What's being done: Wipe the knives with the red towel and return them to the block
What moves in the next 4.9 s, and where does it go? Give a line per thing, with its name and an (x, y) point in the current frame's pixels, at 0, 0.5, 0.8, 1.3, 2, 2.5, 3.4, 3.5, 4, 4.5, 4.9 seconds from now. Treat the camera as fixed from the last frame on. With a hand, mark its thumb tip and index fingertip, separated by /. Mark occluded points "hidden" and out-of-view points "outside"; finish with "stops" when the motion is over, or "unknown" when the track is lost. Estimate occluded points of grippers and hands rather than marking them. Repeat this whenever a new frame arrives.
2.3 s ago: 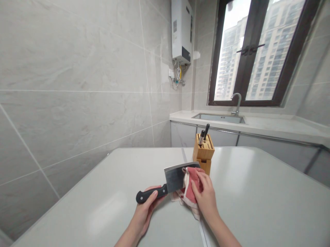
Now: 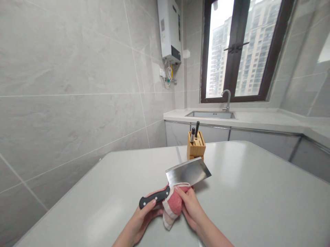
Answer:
black-handled steel cleaver: (179, 178) (169, 181) (158, 180) (157, 152) (206, 112) (207, 115) (206, 126) (207, 127) (207, 131) (206, 136) (206, 136)
red patterned towel: (174, 203) (179, 194) (180, 193) (180, 200) (180, 200) (180, 200) (179, 200) (179, 200) (180, 202) (184, 197) (182, 204)
left hand: (157, 200)/(162, 191) (145, 191)/(149, 189) (132, 184)/(137, 184) (118, 131)/(131, 137) (218, 85)/(213, 100) (221, 88)/(212, 102) (219, 120)/(209, 126) (221, 122)/(209, 127) (222, 131)/(207, 133) (174, 175)/(176, 169) (165, 195)/(165, 186)
right hand: (176, 187)/(174, 184) (188, 177)/(186, 177) (192, 176)/(188, 177) (189, 178)/(183, 177) (185, 183)/(181, 182) (184, 183)/(181, 182) (184, 183)/(181, 180) (183, 183)/(180, 180) (183, 183)/(180, 180) (193, 175)/(186, 175) (188, 180)/(191, 182)

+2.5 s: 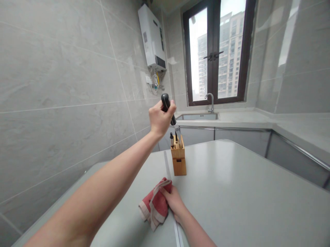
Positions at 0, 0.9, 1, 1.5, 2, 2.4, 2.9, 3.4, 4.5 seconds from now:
black-handled steel cleaver: (174, 122) (181, 131) (183, 131) (183, 135) (182, 139) stops
red patterned towel: (156, 203) (156, 204) (156, 203) (157, 205) (160, 200) (159, 207) (149, 220) (140, 237) (139, 223)
left hand: (174, 101)/(170, 113) (187, 126)/(181, 131) (189, 127)/(181, 132) (191, 135)/(180, 137) (150, 179)/(153, 174) (145, 201)/(146, 192) (135, 203)/(142, 188) (137, 228)/(146, 207) (121, 197)/(119, 203)
right hand: (160, 186)/(159, 185) (160, 186)/(159, 184) (160, 186)/(159, 184) (160, 186)/(159, 184) (168, 178)/(163, 179) (165, 183)/(168, 185) (153, 196)/(156, 191) (142, 219)/(144, 214) (169, 193)/(164, 188)

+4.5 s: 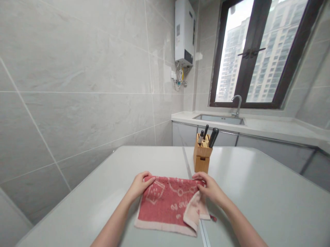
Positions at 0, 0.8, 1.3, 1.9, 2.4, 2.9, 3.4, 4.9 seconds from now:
red patterned towel: (172, 203) (164, 197) (168, 184) (171, 192) (172, 200) (171, 199) (171, 199) (190, 202)
left hand: (155, 178)/(152, 182) (146, 182)/(141, 183) (141, 170)/(140, 172) (126, 166)/(125, 170) (145, 176)/(143, 178) (154, 183)/(158, 182) (145, 182)/(144, 181) (177, 194)/(182, 187)
right hand: (200, 185)/(195, 179) (189, 178)/(192, 179) (197, 171)/(195, 171) (216, 171)/(217, 174) (197, 181)/(200, 185) (188, 185)/(185, 185) (193, 183)/(189, 183) (200, 183)/(200, 183)

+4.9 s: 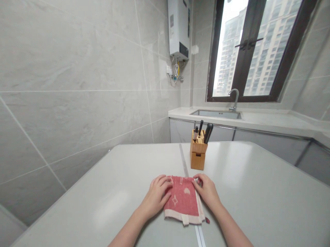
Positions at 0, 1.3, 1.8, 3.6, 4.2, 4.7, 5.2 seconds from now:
red patterned towel: (183, 200) (184, 198) (183, 197) (192, 180) (189, 180) stops
left hand: (170, 193)/(175, 185) (172, 188)/(171, 175) (170, 191)/(174, 180) (189, 206)/(190, 185) (170, 194)/(169, 182) (171, 194)/(172, 182) (181, 178)/(181, 173)

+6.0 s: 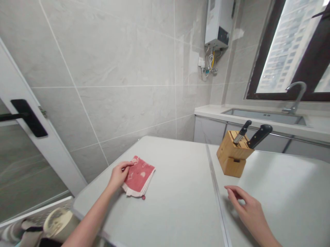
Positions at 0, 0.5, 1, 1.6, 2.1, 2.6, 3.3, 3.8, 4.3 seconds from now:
black-handled steel cleaver: (259, 137) (259, 137) (259, 137) (259, 137) (259, 137) (201, 122) (142, 125) (135, 126) (133, 126)
red patterned towel: (139, 177) (121, 176) stops
wooden knife block: (233, 154) (233, 154) (233, 154) (233, 154) (222, 150) (210, 146) (142, 141) (140, 142) (139, 142)
left hand: (130, 166)/(135, 165) (118, 167)/(120, 160) unknown

